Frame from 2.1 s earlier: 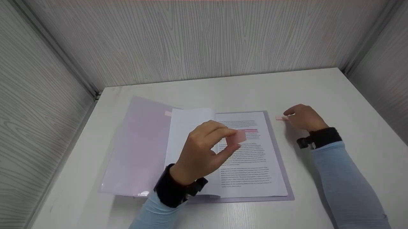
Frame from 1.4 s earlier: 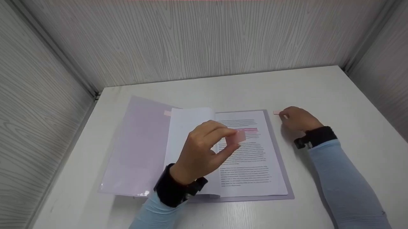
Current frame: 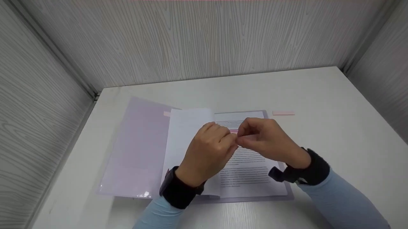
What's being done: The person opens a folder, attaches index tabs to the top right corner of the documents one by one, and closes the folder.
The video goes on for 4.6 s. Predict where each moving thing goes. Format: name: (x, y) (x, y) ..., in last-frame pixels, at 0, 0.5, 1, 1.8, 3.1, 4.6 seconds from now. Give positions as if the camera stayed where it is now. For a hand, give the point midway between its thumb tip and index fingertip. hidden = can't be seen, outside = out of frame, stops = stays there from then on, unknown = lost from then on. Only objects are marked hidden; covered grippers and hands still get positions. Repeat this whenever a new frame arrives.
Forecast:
pink index tab: (237, 140) (244, 125) (250, 118) (252, 118) hidden hidden
left hand: (231, 135) (264, 167) (258, 189) stops
right hand: (235, 136) (241, 120) (248, 114) stops

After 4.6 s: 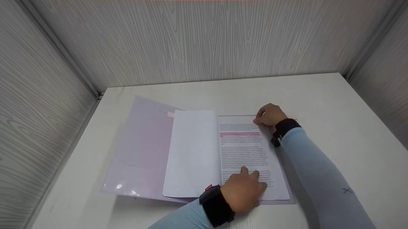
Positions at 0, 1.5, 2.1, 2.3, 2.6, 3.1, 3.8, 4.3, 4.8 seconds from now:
pink index tab: hidden hidden (255, 120) (257, 121) (257, 121) (255, 121) (257, 121) (263, 119) (263, 119)
right hand: (253, 118) (255, 117) (254, 118) (255, 117) (256, 117) (256, 116) (256, 117) (260, 120) (257, 137)

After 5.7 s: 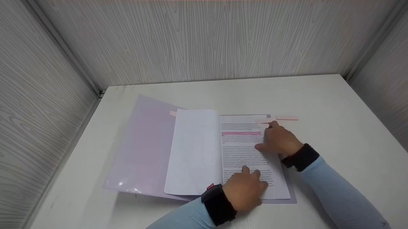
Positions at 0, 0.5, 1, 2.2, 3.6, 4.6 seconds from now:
printed page with pink highlight: (251, 154) (251, 154) (250, 153) (249, 150) (199, 141) (201, 137)
left hand: (258, 191) (258, 192) (258, 191) (248, 142) (235, 160) (230, 151)
right hand: (258, 139) (258, 136) (264, 128) (251, 120) (215, 167) (221, 156)

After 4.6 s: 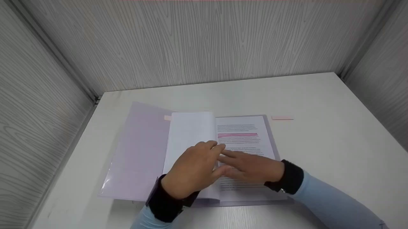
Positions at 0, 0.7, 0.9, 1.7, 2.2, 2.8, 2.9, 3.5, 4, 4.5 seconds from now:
pad of pink index tabs: (282, 118) (282, 118) (279, 117) (284, 123) (274, 118) (243, 139) (243, 144) (239, 151) (239, 149) (237, 144)
printed page with pink highlight: (189, 142) (181, 146) stops
left hand: (224, 154) (226, 148) (225, 143) (222, 139) (222, 134) (233, 140) (234, 143) (232, 153) (232, 150) (227, 141)
right hand: (216, 159) (281, 114) (281, 116) (289, 123) (275, 116) (245, 135) (244, 138) (243, 145) (240, 143) (232, 137)

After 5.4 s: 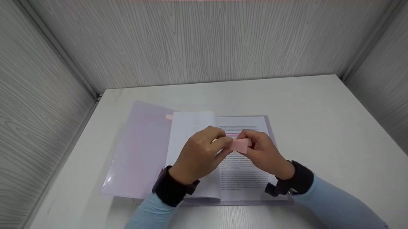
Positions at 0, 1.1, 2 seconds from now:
pink index tab: (239, 146) (229, 140) hidden
left hand: (229, 142) (220, 136) unknown

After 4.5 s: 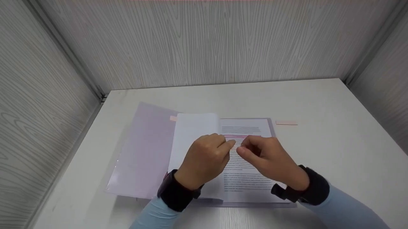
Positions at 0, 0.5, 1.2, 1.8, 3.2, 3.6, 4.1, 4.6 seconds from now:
pink index tab: (235, 144) (235, 150) (239, 146) (236, 147) (258, 124) stops
left hand: (228, 141) (228, 142) (231, 141) (232, 141) (251, 195) stops
right hand: (237, 149) (237, 149) (246, 142) (236, 145) (255, 120) stops

